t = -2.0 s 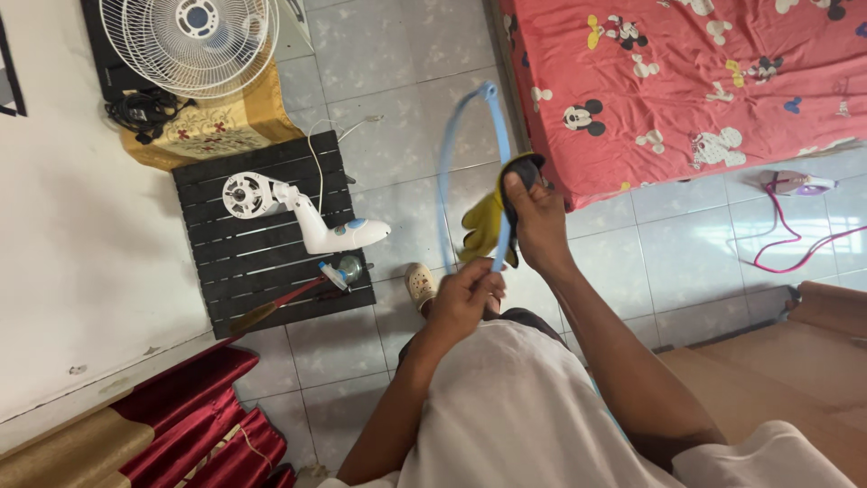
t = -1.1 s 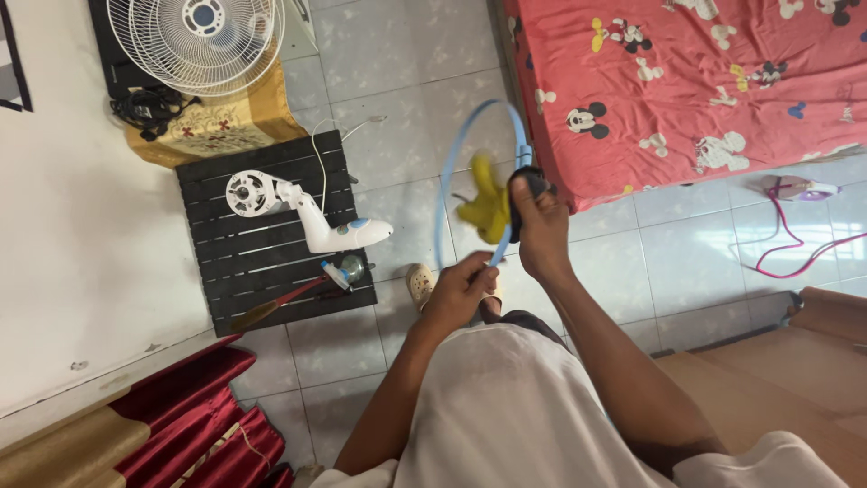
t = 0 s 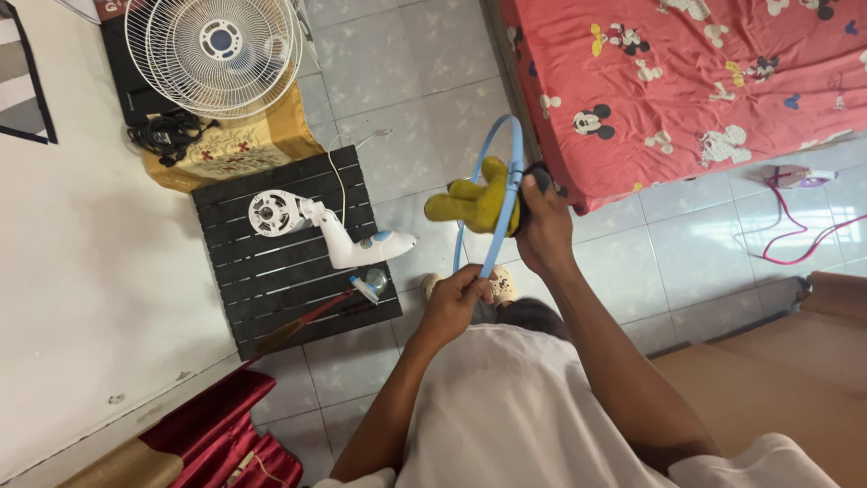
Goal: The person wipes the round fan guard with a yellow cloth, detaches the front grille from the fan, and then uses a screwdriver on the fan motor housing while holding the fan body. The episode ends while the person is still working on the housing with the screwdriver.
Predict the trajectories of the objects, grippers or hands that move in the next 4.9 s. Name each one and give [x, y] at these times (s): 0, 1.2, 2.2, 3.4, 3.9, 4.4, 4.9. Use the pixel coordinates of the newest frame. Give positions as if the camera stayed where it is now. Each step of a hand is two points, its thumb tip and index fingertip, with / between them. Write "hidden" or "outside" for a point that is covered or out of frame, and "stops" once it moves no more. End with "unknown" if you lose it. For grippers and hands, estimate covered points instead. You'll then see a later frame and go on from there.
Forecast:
blue plastic fan guard ring: [489, 201] outside [168, 10] [168, 30] stops
yellow cloth: [481, 202] [459, 94] [306, 74] [361, 187] [282, 287] [273, 302] [278, 296]
left hand: [486, 281]/[495, 277] [374, 106]/[375, 77] [260, 87]/[257, 68] [376, 191]/[362, 196] [283, 291]/[257, 296] [282, 303]/[261, 308] [282, 295]/[257, 304]
right hand: [528, 181]/[509, 177] [419, 72]/[400, 55] [278, 48]/[284, 51] [328, 162]/[304, 169] [308, 280]/[293, 268] [311, 261]/[294, 264] [337, 210]/[334, 214]

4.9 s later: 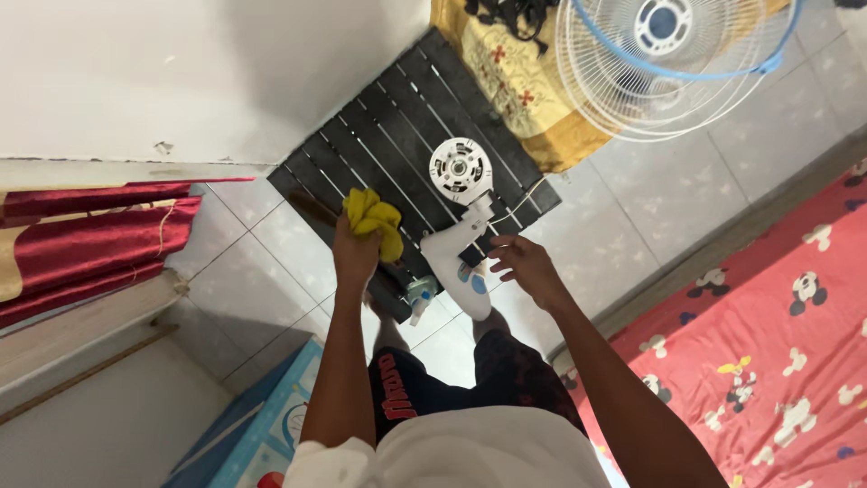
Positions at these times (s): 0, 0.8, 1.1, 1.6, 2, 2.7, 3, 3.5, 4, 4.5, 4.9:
yellow cloth: [374, 222] [377, 194] stops
black-handled screwdriver: hidden [370, 265] [374, 279] [399, 244] [412, 217] [421, 202] [425, 200] [427, 200] [427, 201] [426, 201] [434, 197]
left hand: [378, 226]/[353, 199] [397, 268]/[367, 271] [389, 280]/[368, 278] [394, 263]/[394, 250] [408, 243]/[400, 223] [402, 219]/[404, 212] [408, 218]/[409, 210] [413, 214]/[411, 213] [409, 224]/[408, 213] [406, 224]/[406, 211] [427, 209]/[420, 208]
right hand: [500, 249]/[490, 239] [427, 265]/[423, 255] [437, 264]/[432, 255] [451, 231]/[494, 207] [451, 220]/[477, 208] [439, 215]/[497, 172] stops

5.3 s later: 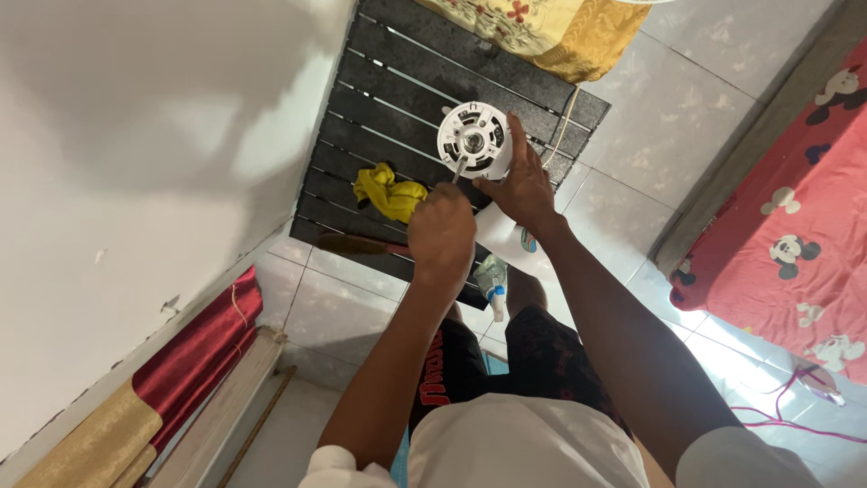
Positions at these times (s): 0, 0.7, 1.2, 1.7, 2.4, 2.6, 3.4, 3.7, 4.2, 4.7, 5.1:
black-handled screwdriver: [455, 180] [452, 256] [473, 271] [506, 310] [510, 347] [518, 360] [495, 385] [495, 383] [493, 378] [468, 328] [472, 293]
white fan body with motor housing: [489, 174] [508, 177] stops
left hand: [450, 202]/[447, 201] [456, 291]/[442, 268] [464, 306]/[469, 296] [501, 338]/[494, 311] [485, 358]/[480, 326] [490, 371]/[490, 336] [461, 400]/[463, 370] [478, 390]/[480, 361] [476, 383]/[476, 351] [465, 338]/[469, 311] [474, 307]/[481, 284]
right hand: [472, 185]/[514, 106] [456, 245]/[449, 250] [483, 263]/[462, 264] [547, 262]/[519, 275] [564, 376]/[559, 357] [574, 386]/[569, 369] [555, 389]/[530, 377] [538, 394]/[502, 375] [546, 386]/[505, 366] [491, 336]/[484, 301] [499, 279]/[496, 265]

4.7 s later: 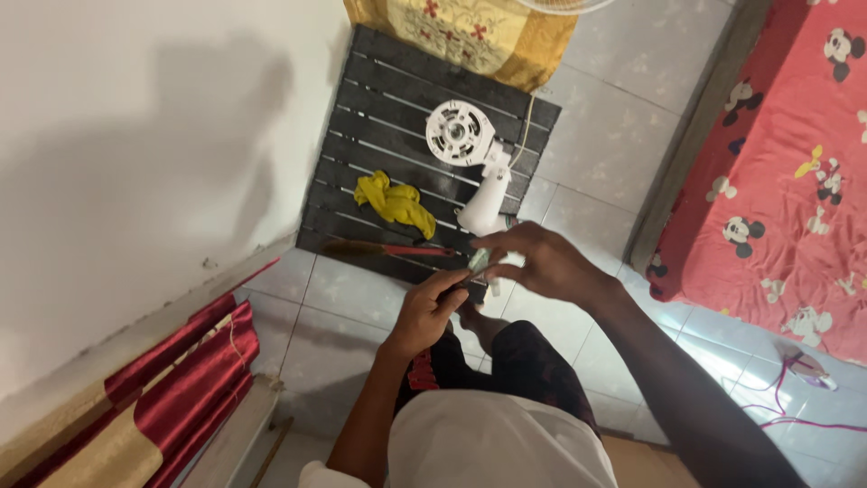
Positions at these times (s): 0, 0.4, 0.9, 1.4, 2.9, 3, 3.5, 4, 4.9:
black-handled screwdriver: [469, 278] [468, 260] [453, 236] [457, 213] [453, 196] [473, 195] [605, 207] [654, 239] [662, 261]
white fan body with motor housing: [485, 165] [485, 165] [484, 172] [485, 172] [516, 177] [531, 182] [623, 223] [627, 247] [627, 257]
left hand: [467, 293]/[468, 269] [471, 274]/[474, 256] [461, 244]/[459, 235] [464, 221]/[464, 211] [459, 208]/[458, 197] [473, 214]/[471, 198] [581, 235]/[605, 197] [613, 270]/[657, 237] [617, 296]/[662, 264]
right hand: [490, 275]/[480, 247] [490, 237]/[486, 231] [485, 188]/[497, 140] [489, 168]/[492, 152] [548, 132]/[520, 147] [568, 137]/[537, 151] [679, 167]/[631, 183] [688, 193]/[644, 202] [678, 199]/[631, 204]

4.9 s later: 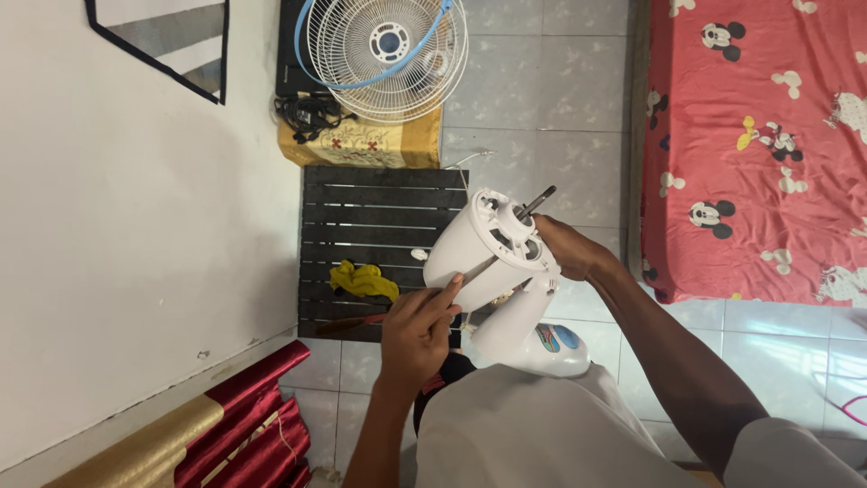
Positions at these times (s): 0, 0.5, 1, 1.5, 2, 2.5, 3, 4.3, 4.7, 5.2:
white fan body with motor housing: [501, 277] [508, 283] [508, 284] [502, 284] [506, 285] [500, 296] [504, 298] [515, 287] [519, 293] [520, 294]
left hand: [450, 309]/[458, 278] [460, 316]/[468, 287] [466, 322]/[463, 289] [465, 301]/[457, 267] [470, 311]/[465, 274] [459, 325]/[451, 286] [467, 327]/[458, 285] [481, 326]/[472, 275] [471, 335]/[465, 277] [481, 334]/[474, 285]
right hand: [519, 221]/[499, 234] [530, 227]/[507, 246] [521, 229]/[497, 243] [531, 224]/[506, 220] [511, 231]/[492, 225] [503, 237]/[482, 241] [508, 250]/[489, 238] [521, 238]/[499, 229] [520, 249]/[502, 245] [528, 253]/[508, 245]

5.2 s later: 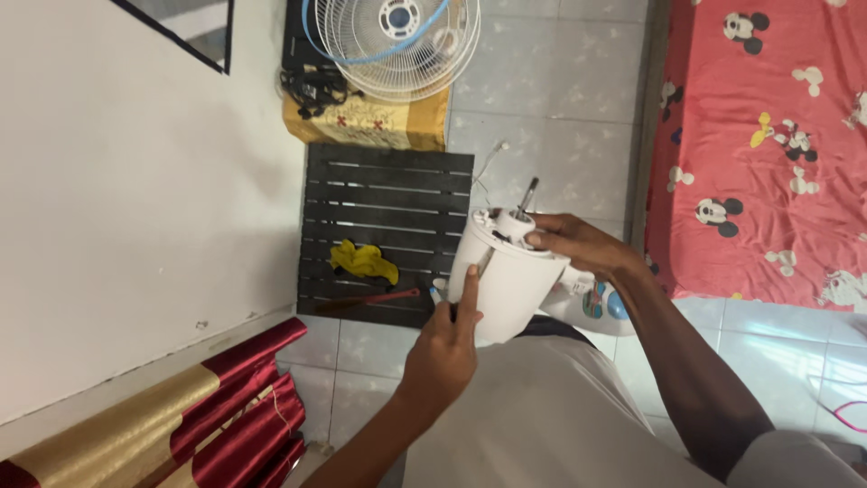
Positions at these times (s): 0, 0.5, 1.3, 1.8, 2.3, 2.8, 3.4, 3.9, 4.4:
black-handled screwdriver: [478, 268] [478, 271] [488, 277] [482, 276] [476, 280] [469, 289] [497, 275] stops
left hand: [477, 318]/[472, 269] [468, 327]/[466, 268] [485, 331]/[476, 278] [459, 351]/[463, 279] [449, 344]/[458, 281] [442, 343]/[455, 284] [489, 327]/[490, 277] [486, 330]/[481, 275] [491, 340]/[488, 279]
right hand: [529, 240]/[510, 232] [530, 243]/[512, 233] [538, 248]/[521, 240] [533, 252]/[511, 246] [526, 257]/[509, 251] [523, 261]/[506, 252] [509, 222]/[497, 235] [500, 232]/[486, 231] [512, 233]/[493, 228]

